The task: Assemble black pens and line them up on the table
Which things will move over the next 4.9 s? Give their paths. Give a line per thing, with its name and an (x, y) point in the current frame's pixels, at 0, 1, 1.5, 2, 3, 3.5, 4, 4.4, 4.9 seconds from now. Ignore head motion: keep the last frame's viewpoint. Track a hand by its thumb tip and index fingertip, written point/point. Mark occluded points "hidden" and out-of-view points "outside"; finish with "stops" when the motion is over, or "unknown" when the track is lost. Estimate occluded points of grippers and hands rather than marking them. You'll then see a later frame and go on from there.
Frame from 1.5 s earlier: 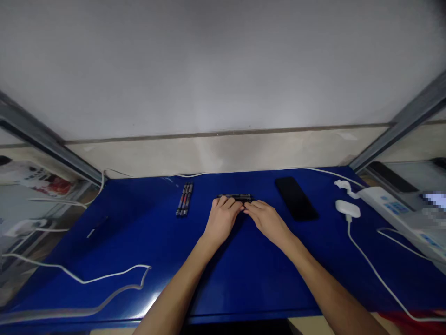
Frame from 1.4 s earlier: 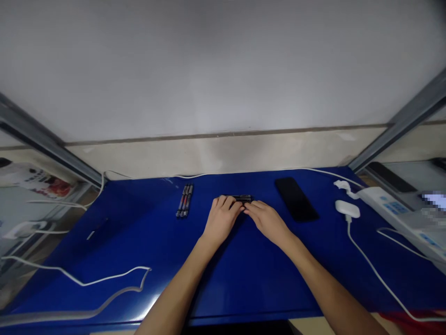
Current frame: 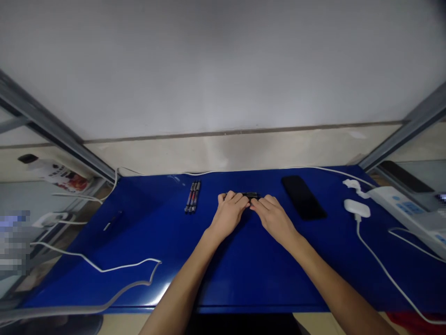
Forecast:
black pen: (247, 200) (245, 199) (247, 203) (244, 200) (247, 199) (245, 198) (243, 198) (236, 197) (234, 197)
black pen grip tip: hidden hidden (259, 206) (261, 204) (264, 202) (263, 199) (264, 203) (272, 190) (272, 190)
left hand: (247, 204)/(247, 208) (247, 203)/(246, 208) (245, 202)/(246, 206) (242, 201)/(244, 206) (246, 202)/(250, 202) (249, 204)/(254, 202) (246, 202)/(250, 201) (241, 197)/(240, 198) (239, 195)/(236, 199)
right hand: (253, 208)/(249, 206) (252, 207)/(247, 204) (251, 206)/(250, 202) (256, 202)/(251, 197) (256, 202)/(252, 197) (256, 199)/(252, 195) (255, 201)/(251, 199) (270, 190)/(272, 192) (277, 186)/(275, 187)

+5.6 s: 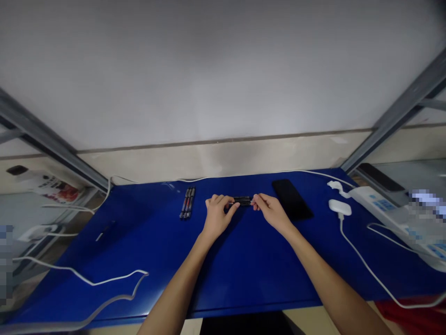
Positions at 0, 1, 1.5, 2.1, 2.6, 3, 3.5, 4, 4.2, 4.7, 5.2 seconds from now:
left hand: (238, 204)/(234, 205) (232, 200)/(233, 202) (232, 199)/(232, 203) (231, 199)/(231, 203) (230, 199)/(231, 203) (229, 197)/(230, 203) (228, 196)/(230, 203) (228, 197)/(229, 203) (228, 196)/(230, 204) (228, 197)/(230, 204) (239, 205)/(240, 207)
right hand: (255, 195)/(253, 206) (253, 199)/(251, 205) (253, 199)/(252, 200) (254, 196)/(259, 209) (255, 195)/(256, 208) (256, 195)/(258, 203) (252, 199)/(252, 201) (252, 199)/(252, 201) (255, 195)/(253, 206) (253, 197)/(252, 205) (246, 204)/(245, 213)

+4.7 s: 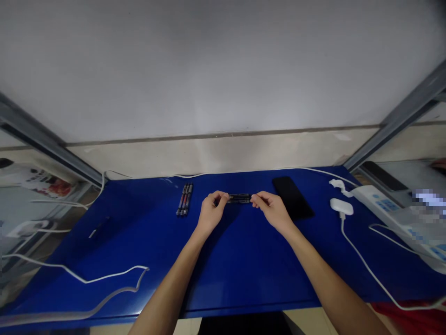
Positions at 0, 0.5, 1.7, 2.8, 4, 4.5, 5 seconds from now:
black pen: (223, 199) (231, 203) (228, 200) (235, 203) (236, 204) (236, 205) (240, 205)
left hand: (227, 195)/(229, 201) (238, 203)/(239, 205) (232, 198)/(233, 200) (243, 207)/(241, 200) (241, 205)/(241, 204) (240, 205)/(240, 207) (244, 209)/(247, 204)
right hand: (253, 196)/(252, 203) (245, 203)/(245, 212) (257, 194)/(254, 192) (248, 201)/(245, 204) (244, 206)/(244, 211) (241, 209)/(241, 211) (246, 204)/(246, 211)

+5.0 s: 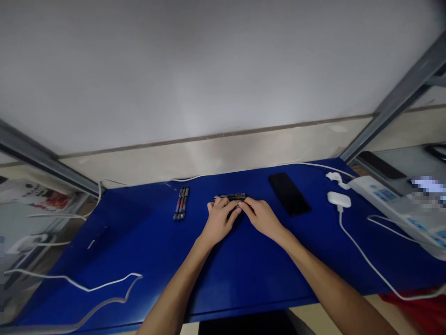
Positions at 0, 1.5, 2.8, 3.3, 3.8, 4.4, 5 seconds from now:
black pen: (236, 205) (247, 198) (256, 205) stops
left hand: (239, 209)/(243, 203) (238, 203)/(238, 218) (235, 201)/(253, 223) stops
right hand: (241, 204)/(242, 210) (266, 182)/(253, 189) (273, 183)/(272, 199) (271, 185)/(273, 200) stops

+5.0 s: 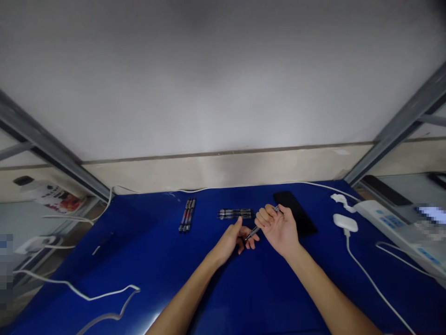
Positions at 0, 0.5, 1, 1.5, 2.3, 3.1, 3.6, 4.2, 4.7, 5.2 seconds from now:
black pen: (261, 224) (262, 224) (261, 224) (261, 225) (261, 225) (259, 227) (259, 226) (258, 226) (225, 210) (205, 203)
left hand: (239, 216)/(259, 240) (240, 216)/(259, 240) (240, 216)/(260, 240) (243, 217)/(260, 241) (246, 219)/(260, 240) (256, 231)/(261, 243) (244, 218)/(260, 241) (257, 233)/(261, 242) (222, 204)/(226, 208) (209, 203)/(207, 210)
right hand: (277, 204)/(279, 218) (277, 203)/(278, 219) (277, 202)/(278, 218) (276, 203)/(278, 218) (275, 204)/(277, 219) (278, 201)/(275, 217) (277, 203)/(277, 219) (277, 200)/(272, 215) (243, 226)/(244, 231) (245, 225)/(240, 219)

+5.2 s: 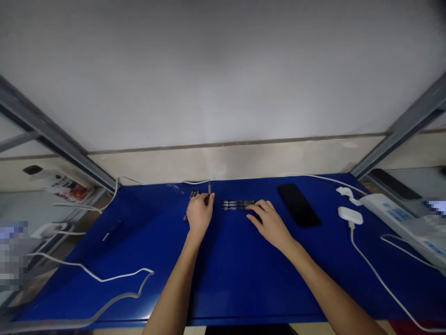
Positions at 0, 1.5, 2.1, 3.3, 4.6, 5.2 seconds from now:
black pen: (209, 194) (201, 205) stops
black pen: (236, 208) (243, 210) (244, 212) (240, 210) (232, 206) (235, 207)
black pen grip tip: hidden hidden hidden (257, 212) (261, 204) hidden
left hand: (213, 194)/(212, 200) (244, 214)/(246, 211) (245, 214)/(244, 219) (246, 212)/(246, 212) (233, 204)/(231, 213) (240, 206)/(235, 214)
right hand: (249, 215)/(244, 209) (253, 211)/(250, 214) (252, 216)/(246, 218) (252, 214)/(249, 197) (268, 200)/(274, 186) (262, 201)/(256, 211)

